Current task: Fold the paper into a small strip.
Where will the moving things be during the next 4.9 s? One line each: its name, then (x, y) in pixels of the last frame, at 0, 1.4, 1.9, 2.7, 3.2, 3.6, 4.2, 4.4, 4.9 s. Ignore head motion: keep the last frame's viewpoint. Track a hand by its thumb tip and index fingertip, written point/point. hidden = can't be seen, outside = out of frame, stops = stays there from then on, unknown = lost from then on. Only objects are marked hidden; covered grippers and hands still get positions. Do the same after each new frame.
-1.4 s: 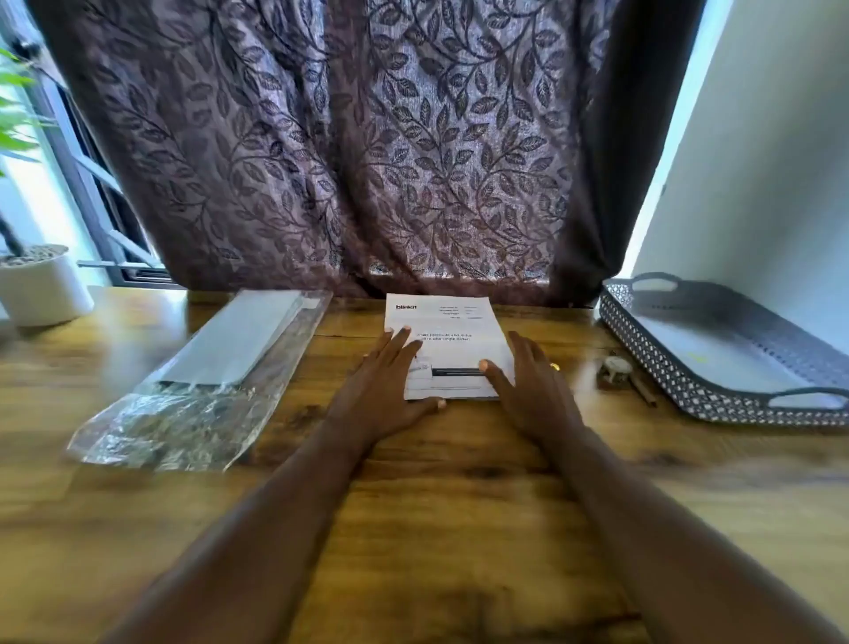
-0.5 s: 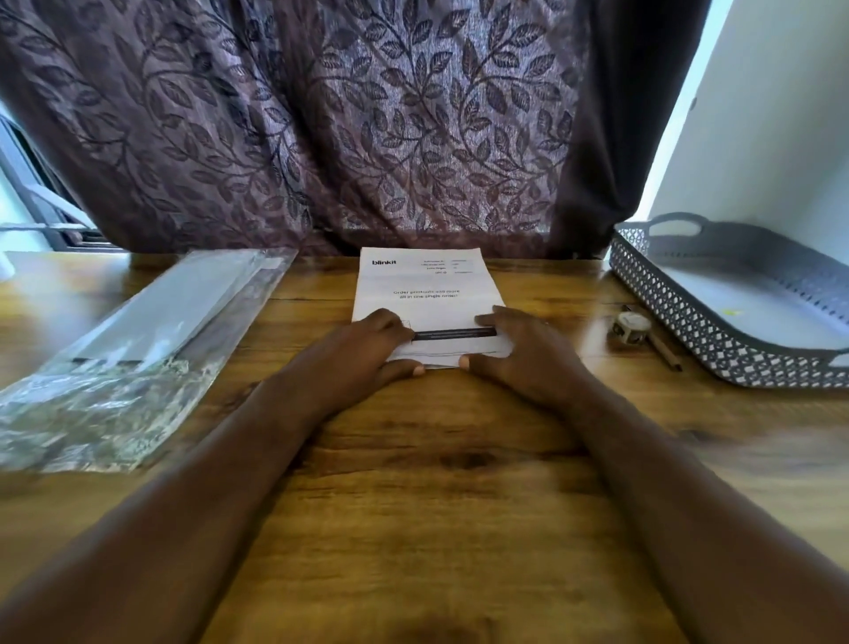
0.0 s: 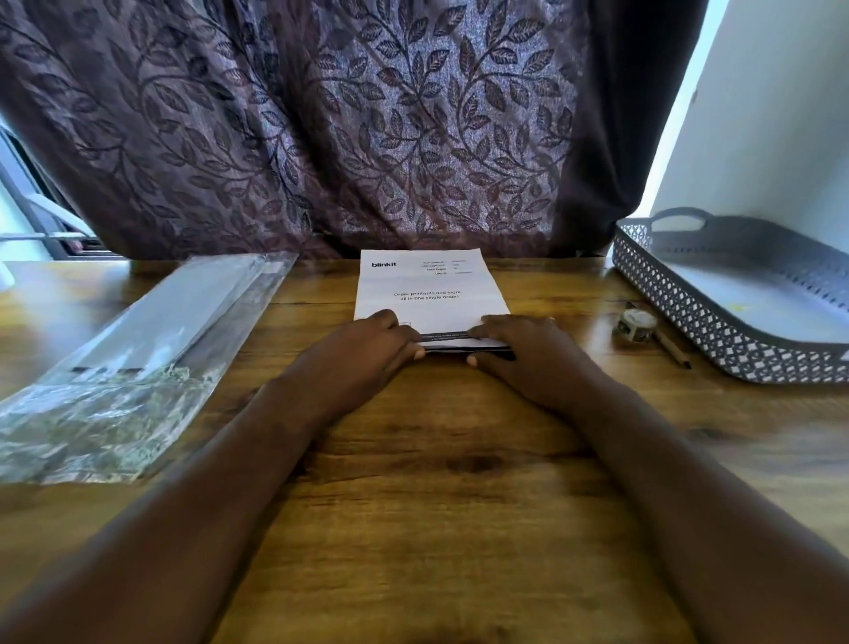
white Blinkit printed sheet: (430, 300) (436, 401) (444, 405) (449, 396) (445, 384) (445, 400) (447, 380) (447, 394) (431, 385)
stack of printed papers: (430, 307) (413, 444) (415, 515) stops
left hand: (421, 345)/(419, 341) (362, 317)/(346, 292) (376, 327)/(348, 283) (371, 288)/(371, 275) (355, 302)/(362, 289) (340, 278)/(365, 298) (395, 287)/(401, 285) (397, 289)/(405, 288) (360, 283)/(364, 281)
right hand: (469, 351)/(468, 324) (417, 439)/(424, 391) (499, 310)/(507, 323) (522, 273)/(515, 274) (516, 289)/(504, 288) (512, 282)/(503, 293) (445, 297)/(441, 294) (444, 297)/(442, 308) (512, 290)/(512, 309)

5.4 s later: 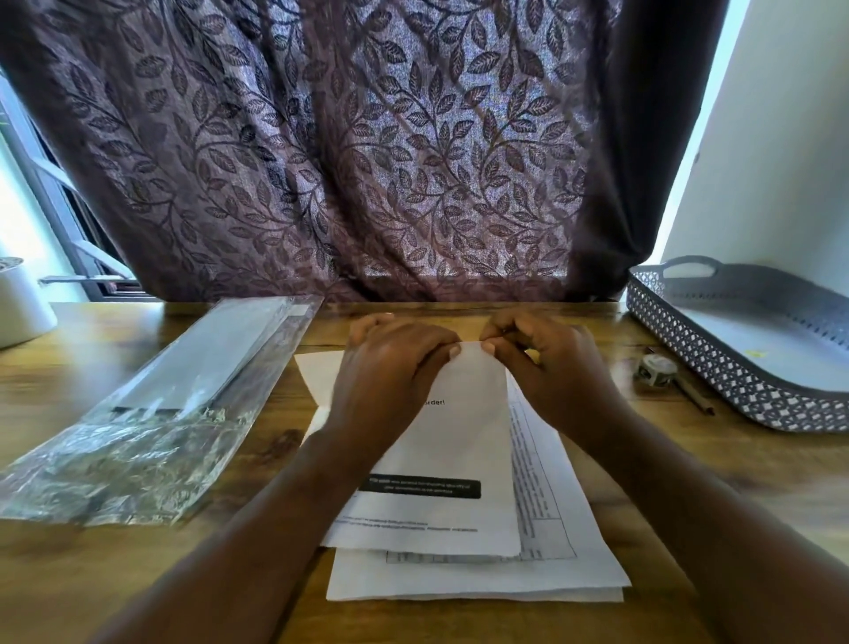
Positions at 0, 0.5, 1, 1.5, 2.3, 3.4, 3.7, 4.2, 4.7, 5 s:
white Blinkit printed sheet: (431, 441) (472, 420) (479, 396) (486, 399) (476, 414) (441, 406) (435, 409) (478, 389) (472, 367) (468, 371)
left hand: (447, 343)/(454, 344) (377, 332)/(380, 343) (388, 331)/(397, 341) (375, 348)/(400, 344) (432, 356)/(437, 353) (425, 353)/(426, 346) (446, 350)/(449, 356) (386, 332)/(387, 346) (393, 324)/(396, 315) (403, 345)/(405, 324)
right hand: (489, 341)/(485, 340) (549, 329)/(551, 335) (545, 342)/(539, 332) (559, 339)/(543, 339) (476, 354)/(465, 351) (498, 351)/(495, 356) (485, 354)/(481, 353) (554, 335)/(549, 332) (561, 330)/(553, 329) (556, 327)/(551, 326)

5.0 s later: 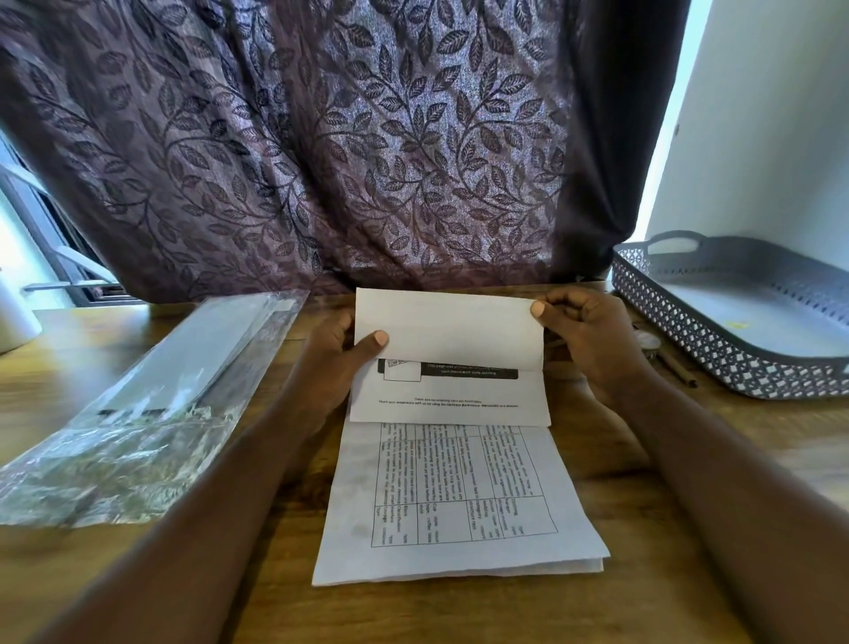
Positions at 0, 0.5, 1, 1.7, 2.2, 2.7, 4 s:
white Blinkit printed sheet: (451, 356) (431, 326) (443, 316) (508, 303) (480, 308) (449, 317) (441, 306)
left hand: (385, 333)/(386, 313) (360, 328)/(369, 306) (361, 306)/(378, 303) (433, 334)/(430, 308) (419, 335)/(417, 315) (373, 312)/(382, 307) (354, 304)/(367, 292)
right hand: (537, 307)/(531, 307) (506, 373)/(493, 314) (513, 321)/(505, 308) (456, 334)/(446, 313) (531, 289)/(518, 282) (511, 327)/(498, 326) (507, 321)/(486, 330)

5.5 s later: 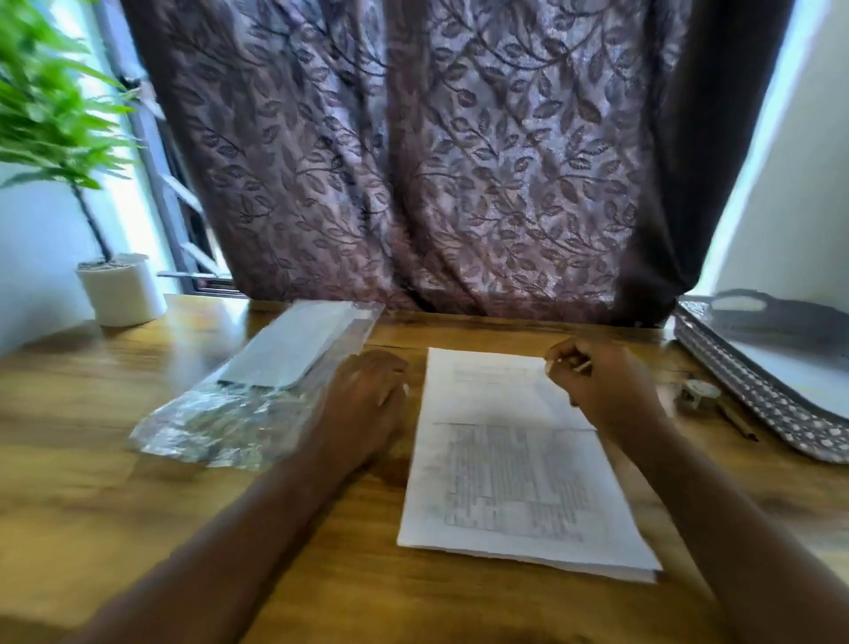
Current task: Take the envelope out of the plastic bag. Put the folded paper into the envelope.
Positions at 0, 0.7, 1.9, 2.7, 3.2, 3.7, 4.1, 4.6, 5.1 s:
long white envelope: (292, 343) (292, 343) (292, 343) (276, 342) (178, 357) (363, 255) (434, 361) (442, 417) (476, 414)
left hand: (397, 380)/(404, 374) (210, 428)/(147, 387) (196, 419)/(149, 388) (180, 413)/(143, 386) (199, 418)/(151, 397) (181, 368)/(169, 349) (400, 333)/(408, 332) (465, 356)/(466, 346) (474, 358)/(482, 354)
right hand: (550, 364)/(547, 359) (212, 446)/(203, 445) (220, 415)/(227, 398) (194, 397)/(199, 390) (83, 313)/(100, 312) (404, 145)/(394, 145) (446, 393)/(434, 373) (543, 347)/(567, 312) (586, 352)/(580, 347)

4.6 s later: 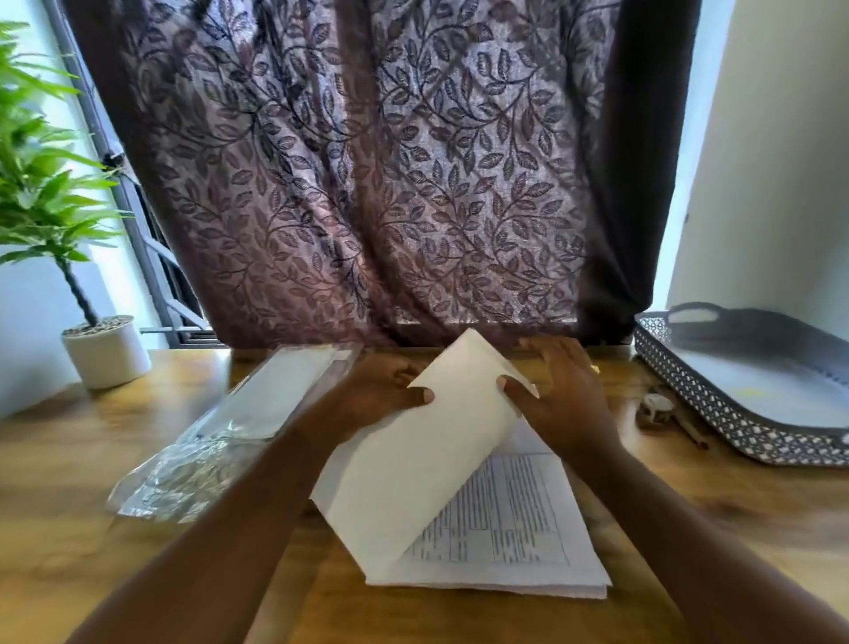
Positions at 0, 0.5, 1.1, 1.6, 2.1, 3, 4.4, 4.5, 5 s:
white Blinkit printed sheet: (524, 438) hidden hidden hidden hidden hidden (494, 432) (498, 432) (584, 328)
long white envelope: (422, 451) (459, 444) (462, 458) (459, 465) (459, 457) (449, 403) (408, 394) (406, 392) (401, 389)
left hand: (432, 394)/(433, 383) (445, 393)/(452, 388) (464, 390)/(462, 396) (466, 394)/(465, 389) (464, 394)/(459, 390) (492, 441)/(475, 352) (447, 436)/(424, 337) (446, 433)/(420, 335) (446, 425)/(407, 333)
right hand: (502, 380)/(523, 345) (546, 380)/(540, 376) (539, 397)/(543, 367) (536, 390)/(556, 373) (534, 378)/(509, 404) (554, 356)/(501, 380) (522, 442)/(529, 408) (531, 421)/(536, 401) (647, 331)/(648, 329)

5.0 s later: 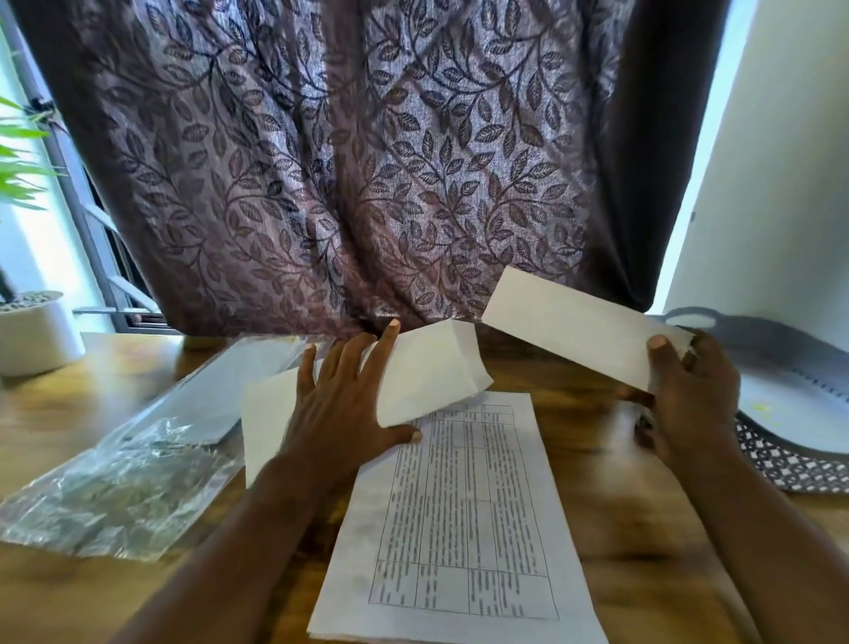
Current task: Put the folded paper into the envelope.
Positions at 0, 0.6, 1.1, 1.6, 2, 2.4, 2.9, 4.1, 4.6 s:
white Blinkit printed sheet: (586, 329) (557, 367) (548, 410) hidden hidden hidden hidden hidden hidden
long white envelope: (375, 392) (381, 400) (425, 414) (419, 404) (423, 406) (415, 393) (436, 408) (482, 542) (512, 557)
left hand: (426, 437)/(385, 327) (437, 454)/(405, 331) (476, 475)/(453, 348) (461, 452)/(435, 341) (465, 456)/(443, 351) (473, 452)/(430, 332) (453, 385)/(408, 310) (462, 414)/(461, 413) (474, 421)/(472, 418)
right hand: (660, 336)/(660, 334) (626, 344)/(607, 338) (536, 382)/(544, 377) (531, 371)/(504, 400) (514, 393)/(495, 392) (588, 344)/(573, 341) (523, 382)/(514, 363) (492, 416)/(489, 415) (474, 425)/(478, 422)

